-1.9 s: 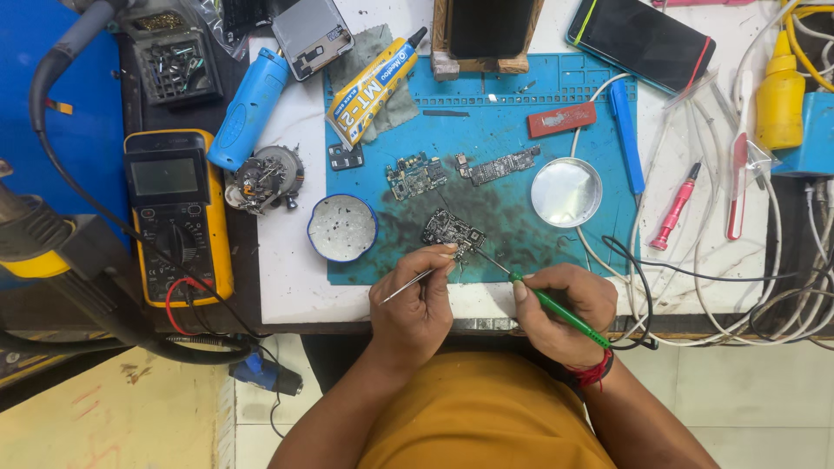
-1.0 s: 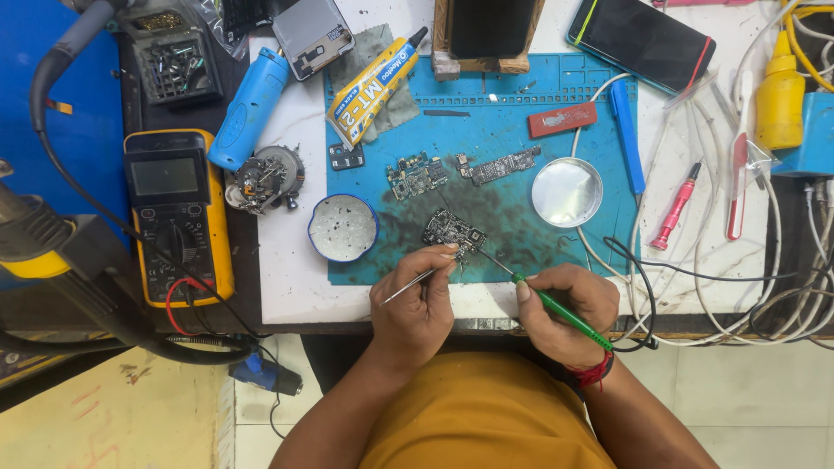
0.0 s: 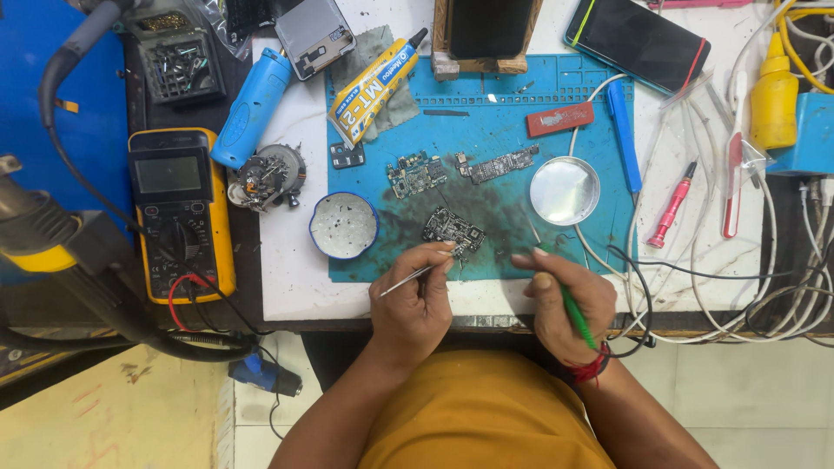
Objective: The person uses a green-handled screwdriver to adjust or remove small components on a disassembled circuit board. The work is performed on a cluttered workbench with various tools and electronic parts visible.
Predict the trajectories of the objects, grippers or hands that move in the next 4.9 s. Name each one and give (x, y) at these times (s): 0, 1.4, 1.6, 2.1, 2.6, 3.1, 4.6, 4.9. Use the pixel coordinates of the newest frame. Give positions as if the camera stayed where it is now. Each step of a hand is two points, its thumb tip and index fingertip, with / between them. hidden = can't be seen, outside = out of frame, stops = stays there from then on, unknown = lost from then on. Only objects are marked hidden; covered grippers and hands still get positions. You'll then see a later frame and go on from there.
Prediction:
green-handled screwdriver: (564, 294) (480, 245) (490, 252) (538, 302) (535, 309) stops
metal tweezers: (418, 272) (366, 273) (381, 266) (401, 265) (408, 270) stops
left hand: (445, 259)/(438, 254) (393, 264)/(378, 256) (416, 261)/(401, 248) (431, 259)/(426, 252) (439, 262)/(433, 254) stops
right hand: (537, 274)/(537, 251) (456, 271)/(462, 213) (451, 268)/(471, 216) (524, 289)/(525, 276) (513, 292)/(523, 288) stops

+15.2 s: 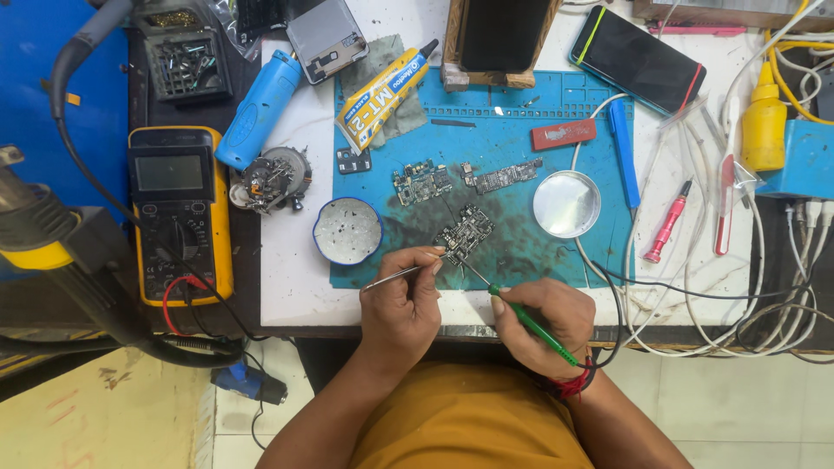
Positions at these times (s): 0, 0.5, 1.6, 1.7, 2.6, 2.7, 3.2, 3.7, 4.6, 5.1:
right hand: (500, 300)/(509, 294) (501, 298)/(508, 294) (506, 295)/(516, 296) (507, 296)/(514, 296) (504, 303)/(516, 304) (509, 296)/(521, 298) (511, 296)/(521, 297) (508, 300)/(518, 299) (504, 302)/(514, 302) (500, 282)/(500, 261)

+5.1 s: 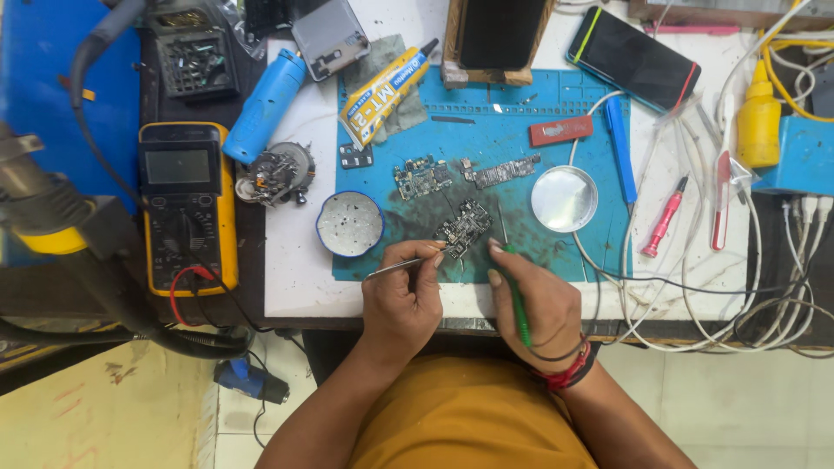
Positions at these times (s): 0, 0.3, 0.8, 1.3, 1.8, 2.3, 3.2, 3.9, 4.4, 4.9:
green-handled screwdriver: (516, 294) (484, 263) (543, 285) (537, 303) (532, 302) (535, 304) (532, 304) (536, 307) (530, 304) (527, 302)
small black circuit board: (464, 228) (449, 229) (443, 229) stops
right hand: (499, 274)/(498, 252) (476, 260)/(465, 227) (531, 271)/(526, 250) (518, 287)/(527, 284) (513, 285)/(524, 282) (515, 287)/(526, 286) (513, 288)/(523, 285) (517, 289)/(527, 290) (512, 288)/(521, 284) (508, 286)/(517, 282)

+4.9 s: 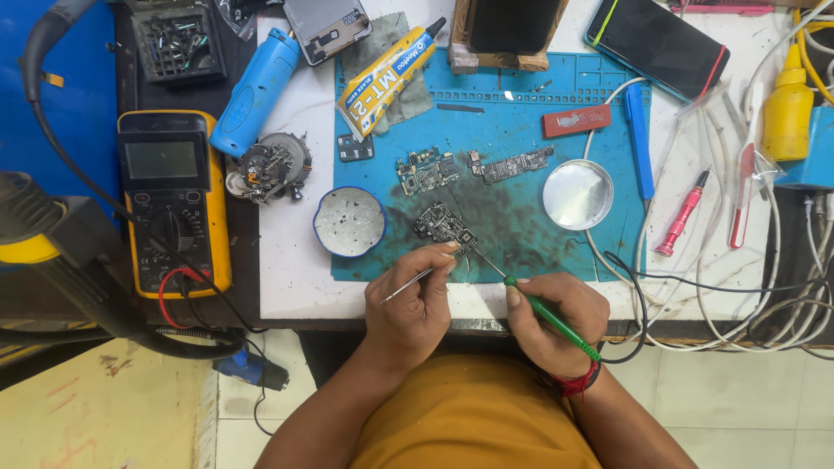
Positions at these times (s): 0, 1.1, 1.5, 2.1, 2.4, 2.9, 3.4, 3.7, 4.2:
metal tweezers: (418, 278) (419, 278) (422, 279) (423, 277) (424, 278) (424, 276) (394, 255) (406, 262) (410, 266)
left hand: (447, 260)/(441, 257) (447, 260)/(441, 257) (451, 265)/(444, 261) (450, 264)/(443, 260) (450, 264)/(444, 261) (452, 263)/(445, 259) (427, 252)/(419, 245) (436, 257)/(429, 249) (440, 256)/(433, 250)

